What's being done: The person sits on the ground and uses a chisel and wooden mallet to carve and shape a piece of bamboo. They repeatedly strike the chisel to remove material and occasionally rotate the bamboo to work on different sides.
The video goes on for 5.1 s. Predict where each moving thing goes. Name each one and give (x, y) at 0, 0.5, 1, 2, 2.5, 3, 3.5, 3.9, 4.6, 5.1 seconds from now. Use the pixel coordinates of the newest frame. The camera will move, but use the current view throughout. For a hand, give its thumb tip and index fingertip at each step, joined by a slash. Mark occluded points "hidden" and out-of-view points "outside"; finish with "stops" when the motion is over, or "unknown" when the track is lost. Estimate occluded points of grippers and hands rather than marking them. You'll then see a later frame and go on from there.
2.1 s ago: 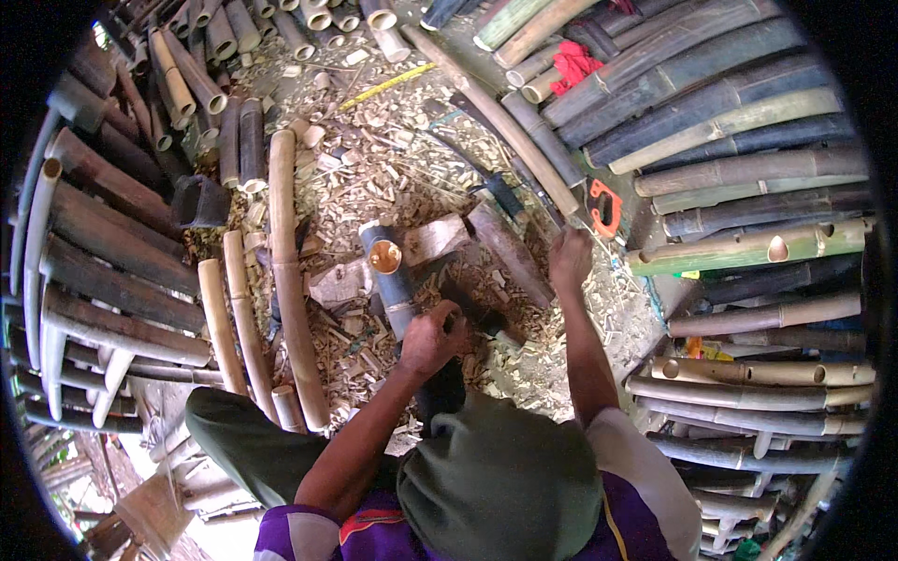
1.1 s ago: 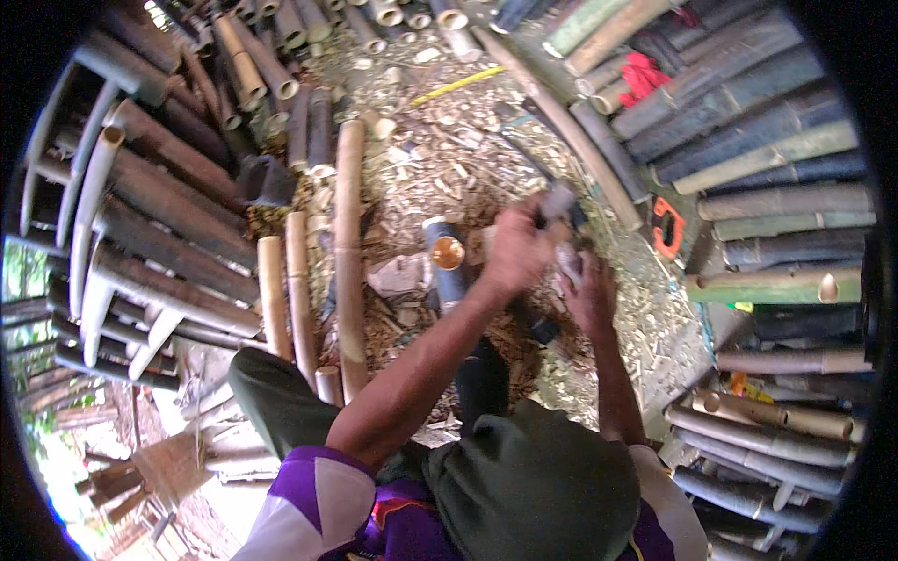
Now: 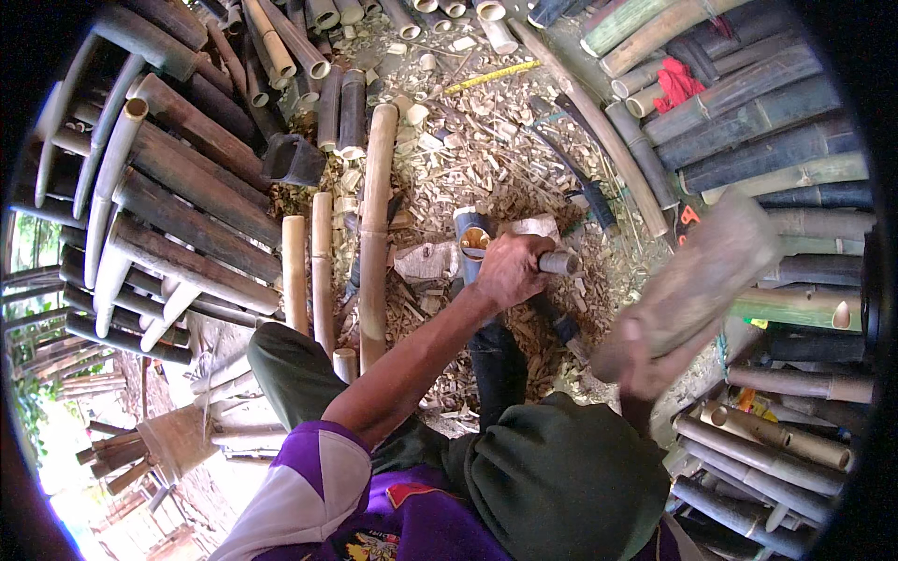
wooden-handled chisel: (526, 258) (522, 189) (417, 192) (408, 239) (404, 264) (411, 301) (416, 325) (427, 358) stops
wooden club mallet: (690, 285) (642, 264) (553, 213) (388, 225) (391, 219) (379, 244) (581, 218) (572, 261) stops
long pale bamboo pole: (373, 238) (373, 238) (373, 238) (373, 238) (373, 238) (373, 238) (373, 238) (369, 252) (488, 77) (670, 121)
left hand: (547, 274)/(552, 254) (560, 205)/(538, 213) (454, 170)/(455, 172) (461, 205)/(454, 198) (448, 234)/(458, 235) (475, 220)/(467, 204) (429, 293)/(421, 295) (385, 284)/(359, 275) (537, 112)/(493, 27) (570, 305)/(615, 198)
right hand: (579, 315)/(630, 252) (620, 295)/(677, 235) (559, 277)/(582, 161) (467, 241)/(373, 200) (480, 255)/(384, 177) (462, 273)/(366, 217) (574, 251)/(604, 205) (503, 287)/(506, 257) (481, 252)/(480, 215) (772, 144)/(784, 111)

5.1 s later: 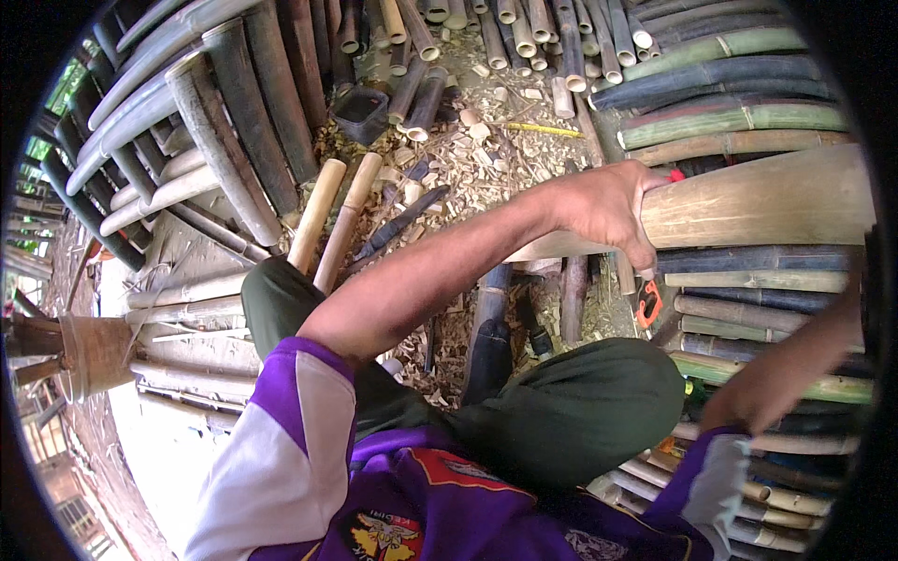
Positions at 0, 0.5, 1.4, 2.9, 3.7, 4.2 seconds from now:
long pale bamboo pole: (688, 210) (691, 213) (594, 242) stops
curved carving knife with black grip: (536, 337) (536, 337) (536, 337) (534, 210) (534, 301) (483, 306)
left hand: (644, 274)/(670, 232) (632, 267)/(660, 234) (548, 303)/(544, 295) (531, 230)/(514, 173) (534, 310)/(567, 246) (462, 345)/(449, 307)
right hand: (733, 244)/(748, 227) (824, 309)/(834, 298) (599, 309)/(618, 295) (531, 230)/(524, 216) (521, 316)/(517, 284) (509, 281)/(488, 292)

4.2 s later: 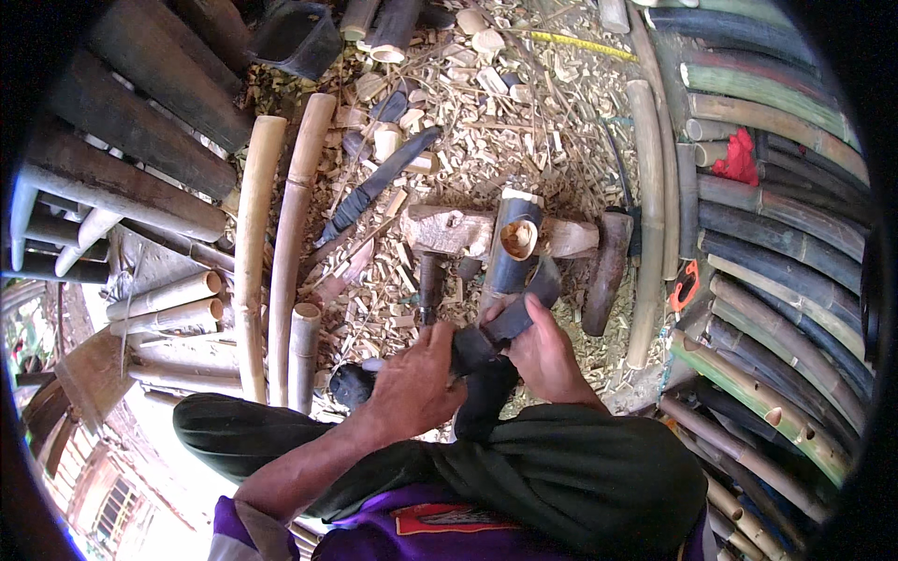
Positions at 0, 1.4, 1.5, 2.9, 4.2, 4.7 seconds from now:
curved carving knife with black grip: (491, 334) (479, 274) (480, 272) (561, 316) (550, 321) (555, 253)
left hand: (460, 386)/(446, 326) (453, 313)/(428, 292) (453, 303)/(430, 285) (566, 381)/(571, 345) (556, 328)/(611, 268) (603, 270)/(612, 178)
right hand: (531, 295)/(500, 309) (492, 246)/(477, 255) (496, 243)/(479, 250) (546, 304)/(542, 305) (533, 311)/(532, 269) (593, 248)/(586, 224)

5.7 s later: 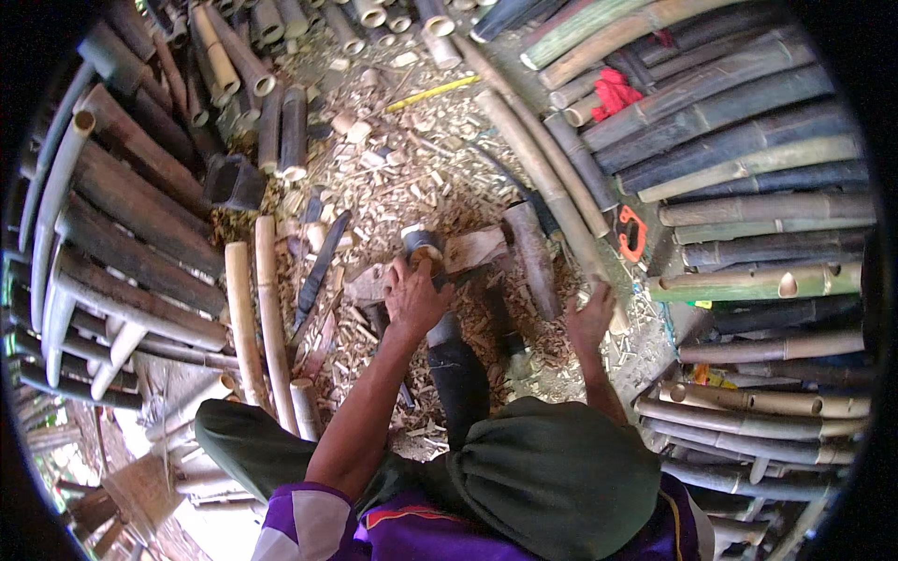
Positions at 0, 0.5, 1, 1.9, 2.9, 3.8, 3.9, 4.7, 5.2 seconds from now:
long pale bamboo pole: (557, 203) (514, 174) (397, 131) (612, 188) (614, 201) (563, 262) (531, 185) (557, 189) (566, 218)
left hand: (449, 291)/(426, 262) (458, 239)/(450, 224) (395, 139)/(396, 114) (545, 301)/(581, 226) (533, 313)/(584, 197) (547, 282)/(541, 230) (529, 226)/(518, 180) (403, 283)/(384, 253) (392, 283)/(384, 253)
right hand: (570, 296)/(593, 280) (571, 314)/(596, 295) (466, 301)/(488, 255) (461, 278)/(457, 236) unknown

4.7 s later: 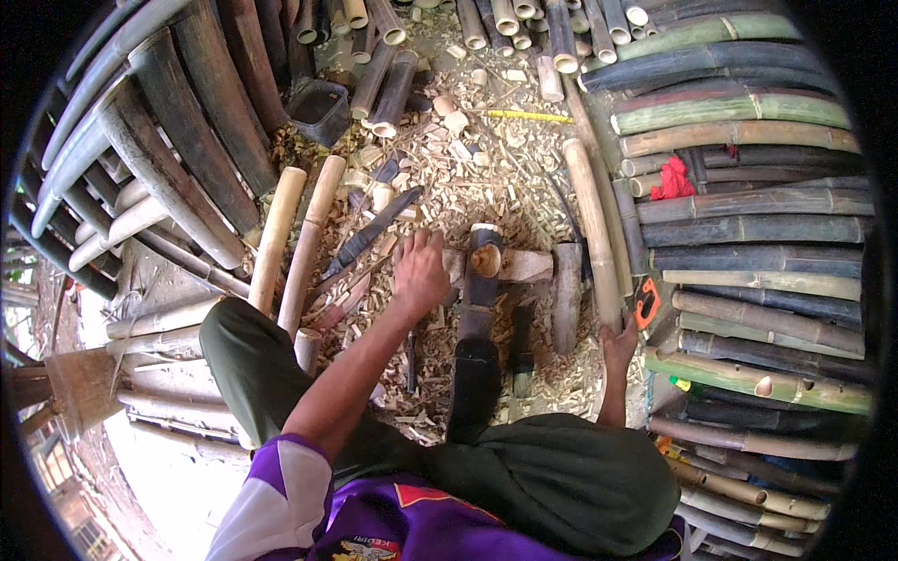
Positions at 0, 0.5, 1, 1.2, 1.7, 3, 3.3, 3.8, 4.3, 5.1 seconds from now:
wooden-handled chisel: (411, 353) (411, 353) (411, 353) (411, 353) (411, 353) (537, 202) (540, 191) (536, 203) (532, 206) (542, 193)
wooden club mallet: (565, 297) (565, 297) (565, 297) (565, 297) (565, 297) (565, 297) (566, 287) (583, 321) (583, 323) (773, 101)
long pale bamboo pole: (599, 238) (605, 269) stops
dark bamboo with carved hole: (477, 311) (473, 319) (484, 274) (483, 261) (485, 272) stops
left hand: (445, 272)/(437, 238) (431, 269)/(434, 238) (439, 265)/(440, 235) (434, 271)/(440, 236) (408, 282)/(390, 254) (556, 204)/(548, 206) (557, 181)/(543, 164) (573, 205)/(554, 217) (570, 209)/(553, 218) (561, 202)/(547, 208)
right hand: (603, 326)/(621, 312) (464, 322)/(497, 319) (485, 220)/(518, 220) (481, 201)/(514, 202) (494, 239)/(518, 240) (551, 338)/(581, 323) (546, 317)/(570, 303) (564, 349)/(566, 336) (564, 354)/(566, 335) (749, 50)/(752, 17)

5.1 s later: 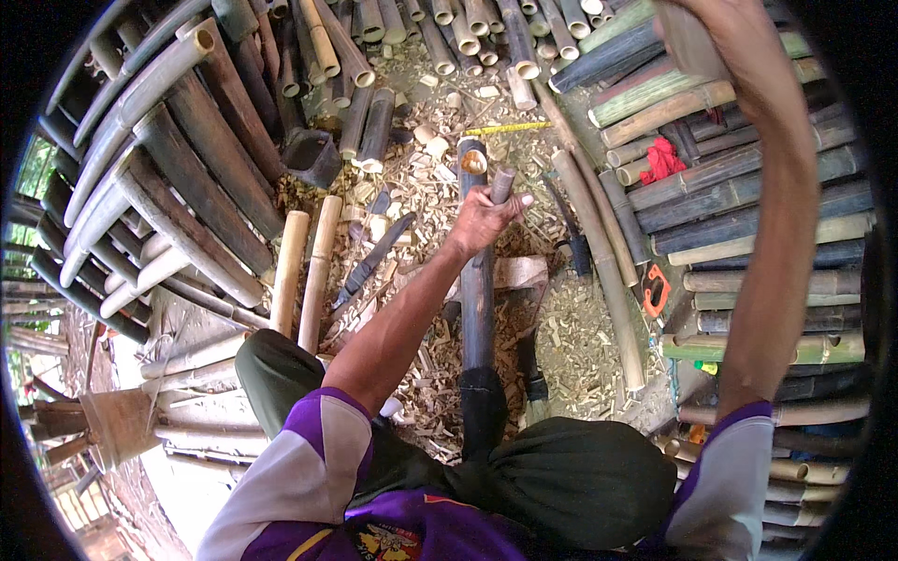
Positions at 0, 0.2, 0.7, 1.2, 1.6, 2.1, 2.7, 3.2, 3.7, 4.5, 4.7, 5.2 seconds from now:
wooden-handled chisel: (498, 196) (501, 215) (496, 215) (505, 198) (507, 229) (517, 218) (519, 240) (499, 340) (497, 338) (510, 330) (507, 332) (510, 324)
wooden club mallet: (688, 35) (481, 143) (628, 197) (747, 142) (581, 130) (665, 201) (650, 278) (567, 365) (553, 365) (708, 417) (673, 400) (653, 383)
left hand: (529, 202)/(520, 211) (524, 214)/(523, 217) (533, 216)/(521, 232) (540, 201)/(528, 217) (540, 230)/(534, 235) (542, 226)/(531, 243) (540, 265)/(543, 240) (501, 376)/(516, 351) (498, 368)/(507, 349) (518, 351)/(519, 335) (514, 358)/(519, 340) (515, 345)/(521, 325)
right hand: outside (525, 194)/(534, 162) (622, 274)/(641, 205) (715, 165)/(724, 136) (584, 197)/(593, 146) (653, 255)/(658, 214) (622, 329)/(630, 299) (570, 398)/(568, 391) (564, 397)/(559, 393) (655, 400)/(666, 383) (655, 383)/(651, 372) (656, 423)/(663, 385)

